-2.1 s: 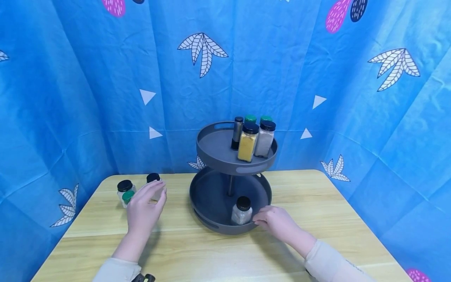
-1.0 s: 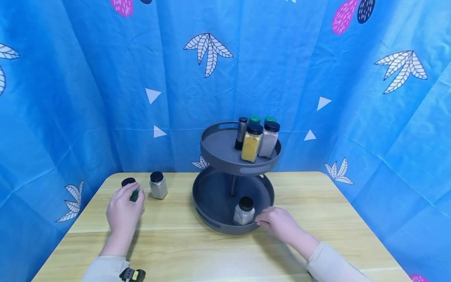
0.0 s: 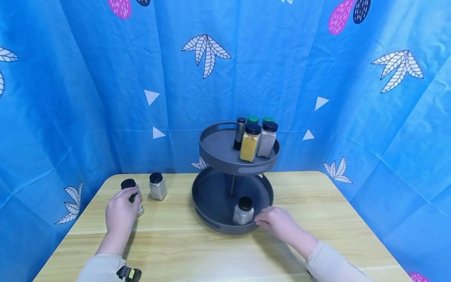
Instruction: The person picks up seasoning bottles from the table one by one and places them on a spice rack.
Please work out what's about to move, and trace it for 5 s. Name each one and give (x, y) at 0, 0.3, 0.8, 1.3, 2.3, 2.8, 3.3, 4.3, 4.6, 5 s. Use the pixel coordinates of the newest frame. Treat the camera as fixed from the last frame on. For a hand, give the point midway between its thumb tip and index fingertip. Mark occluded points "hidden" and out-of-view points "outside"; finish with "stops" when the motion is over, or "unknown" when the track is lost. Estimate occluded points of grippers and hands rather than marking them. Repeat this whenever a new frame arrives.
small green-capped seasoning bottle: (136, 203) (136, 203) (136, 203) (138, 204) (154, 202) (166, 201) (176, 201) (201, 206) (208, 207) (216, 210)
left hand: (133, 192) (133, 192) (133, 193) (135, 193) (154, 190) (167, 190) (177, 190) (203, 195) (210, 198) (219, 202)

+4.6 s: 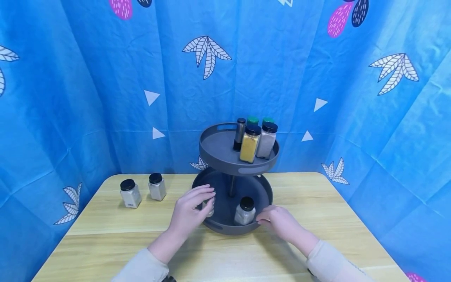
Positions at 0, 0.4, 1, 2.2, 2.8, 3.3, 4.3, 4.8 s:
small green-capped seasoning bottle: (209, 207) (217, 210) (226, 214) stops
left hand: (211, 198) (219, 202) (228, 208) (233, 214) (231, 215) (231, 216) (222, 213) (211, 207)

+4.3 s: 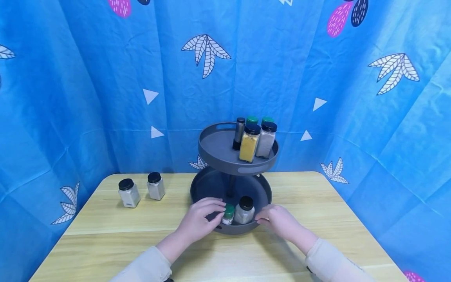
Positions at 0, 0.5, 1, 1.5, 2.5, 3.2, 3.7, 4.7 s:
left hand: (222, 213) (210, 207) (200, 204) (187, 195) (165, 183) (158, 178) stops

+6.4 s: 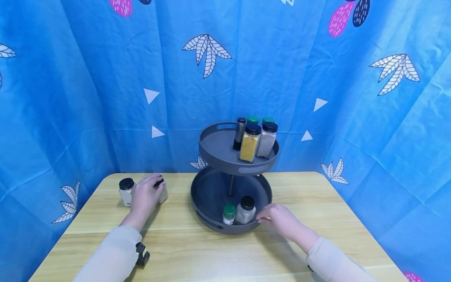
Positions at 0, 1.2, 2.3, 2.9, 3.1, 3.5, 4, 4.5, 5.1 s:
black-capped jar of pale seasoning: (160, 190) (168, 193) (178, 194) (185, 194) (189, 194) (196, 194) (203, 195) (208, 198) (212, 202)
left hand: (159, 180) (167, 183) (176, 186) (183, 186) (187, 186) (195, 186) (202, 188) (208, 190) (213, 194)

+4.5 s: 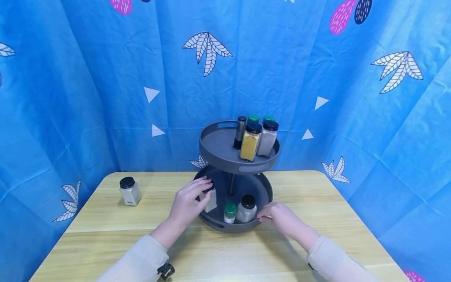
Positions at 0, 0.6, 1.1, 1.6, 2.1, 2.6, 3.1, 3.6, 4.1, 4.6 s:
black-capped jar of pale seasoning: (209, 197) (213, 200) (216, 204) (217, 207) (217, 209) stops
left hand: (208, 189) (213, 193) (217, 196) (219, 200) (220, 201) (220, 203) (220, 206) (220, 206) (217, 206) (211, 203)

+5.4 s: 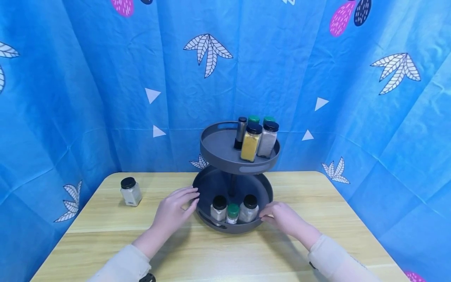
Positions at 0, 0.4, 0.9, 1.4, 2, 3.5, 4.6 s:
left hand: (195, 198) (186, 195) (166, 188) (151, 183) (138, 181) (130, 183) (130, 183)

